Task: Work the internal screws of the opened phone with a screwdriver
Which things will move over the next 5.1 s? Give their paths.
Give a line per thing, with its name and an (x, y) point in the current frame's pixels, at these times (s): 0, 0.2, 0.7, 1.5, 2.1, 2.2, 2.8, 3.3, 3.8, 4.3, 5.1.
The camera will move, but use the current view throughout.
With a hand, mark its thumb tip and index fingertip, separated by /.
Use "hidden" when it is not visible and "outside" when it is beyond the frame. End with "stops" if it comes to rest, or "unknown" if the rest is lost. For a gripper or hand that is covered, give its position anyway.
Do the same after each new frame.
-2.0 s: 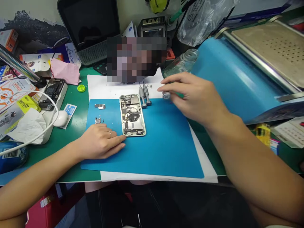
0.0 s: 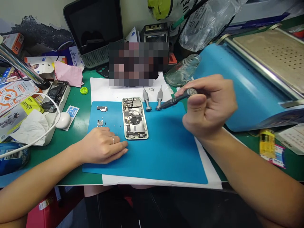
dark gray precision screwdriver: (175, 100) (169, 103) (162, 104) (164, 103) (136, 126) (135, 125) (136, 127) (137, 126) (150, 116) (147, 118) (144, 119)
left hand: (126, 149)/(125, 146) (126, 151)/(125, 147) (128, 153)/(131, 140) (133, 167)/(135, 140) (133, 169)/(134, 143) (134, 168)/(134, 144) (133, 162)/(134, 144) (132, 160)/(134, 144) (126, 134)/(122, 124) (125, 134)/(125, 133) (126, 134)/(124, 134)
right hand: (192, 97)/(178, 93) (183, 98)/(171, 95) (162, 105)/(157, 96) (154, 110)/(162, 88) (135, 132)/(136, 122) (136, 131)/(135, 122) (133, 131)/(127, 122) (133, 131)/(127, 124) (144, 124)/(158, 98) (141, 126)/(150, 103) (140, 127)/(147, 102)

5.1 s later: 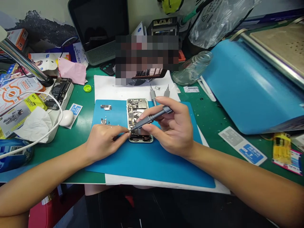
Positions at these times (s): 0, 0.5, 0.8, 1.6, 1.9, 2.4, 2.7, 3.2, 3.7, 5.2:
dark gray precision screwdriver: (151, 118) (153, 117) (151, 118) (149, 119) (149, 119) (155, 113) (155, 111) (154, 120) (152, 127) (149, 126)
left hand: (130, 133)/(128, 133) (131, 135)/(129, 130) (130, 133)/(129, 132) (129, 134)/(129, 133) (130, 134)/(129, 132) (129, 134)/(128, 129) (132, 146)/(134, 139) (135, 156)/(137, 140) (134, 153)/(136, 139) (134, 153)/(136, 139)
right hand: (146, 126)/(155, 100) (146, 126)/(160, 98) (146, 126)/(159, 99) (143, 127)/(157, 98) (142, 128)/(158, 100) (151, 121)/(173, 87) (151, 118)/(169, 95) (146, 129)/(160, 109) (145, 133)/(156, 120) (146, 131)/(153, 116)

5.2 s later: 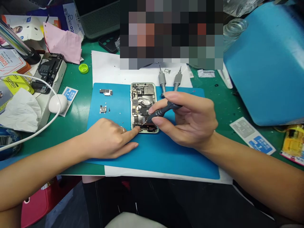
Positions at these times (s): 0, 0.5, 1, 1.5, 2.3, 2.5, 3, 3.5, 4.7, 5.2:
dark gray precision screwdriver: (161, 113) (159, 114) (158, 116) (156, 116) (159, 118) (159, 121) (158, 118) (158, 116) (160, 118) (151, 117)
left hand: (136, 144)/(138, 129) (134, 142)/(137, 129) (135, 142)/(137, 129) (135, 142)/(138, 129) (134, 142)/(138, 129) (134, 142)/(138, 129) (134, 142)/(137, 129) (134, 142)/(137, 129) (134, 141)/(137, 129) (136, 153)/(136, 146)
right hand: (152, 120)/(172, 98) (158, 122)/(168, 99) (157, 120)/(158, 105) (154, 120)/(155, 109) (158, 123)/(170, 109) (163, 125)/(160, 116) (163, 122)/(161, 112) (156, 121)/(163, 106) (160, 121)/(168, 108) (154, 122)/(160, 116)

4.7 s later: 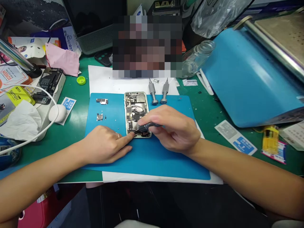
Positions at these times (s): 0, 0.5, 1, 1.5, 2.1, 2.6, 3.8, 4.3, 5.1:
dark gray precision screwdriver: (148, 125) (141, 124) (140, 126) (139, 125) (152, 109) (151, 108) (149, 112) stops
left hand: (130, 147)/(133, 135) (132, 157)/(132, 151) (131, 168)/(124, 167) (111, 119)/(115, 117) (126, 128)/(125, 120) (124, 125)/(125, 124) (125, 129)/(123, 128) (126, 129)/(122, 129) (127, 129)/(121, 129)
right hand: (150, 127)/(151, 118) (146, 128)/(147, 124) (138, 133)/(137, 123) (137, 132)/(138, 120) (151, 113)/(161, 96) (149, 113)/(161, 97) (146, 118)/(157, 102) (146, 119)/(158, 103) (145, 120)/(156, 104)

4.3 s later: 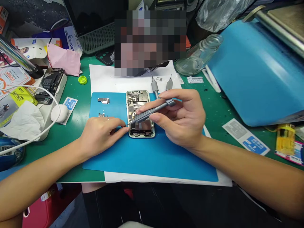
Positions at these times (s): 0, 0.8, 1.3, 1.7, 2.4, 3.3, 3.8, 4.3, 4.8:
right hand: (148, 118)/(161, 101) (148, 119)/(159, 102) (149, 117)/(160, 102) (150, 116)/(161, 101) (150, 116)/(162, 100) (147, 116)/(156, 97) (147, 118)/(156, 94) stops

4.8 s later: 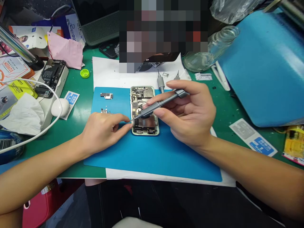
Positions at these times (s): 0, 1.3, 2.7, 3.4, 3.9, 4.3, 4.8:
dark gray precision screwdriver: (159, 104) (159, 104) (167, 93) (155, 99) (176, 95) (153, 112) (147, 113)
left hand: (131, 125)/(129, 123) (131, 124)/(128, 124) (134, 140)/(136, 132) (139, 149)/(139, 129) (140, 151)/(139, 132) (139, 147)/(136, 129) (139, 147)/(136, 129)
right hand: (154, 114)/(167, 89) (155, 112)/(169, 86) (164, 99)/(195, 61) (148, 111)/(180, 80) (163, 105)/(210, 70) (149, 123)/(175, 98) (145, 123)/(157, 96)

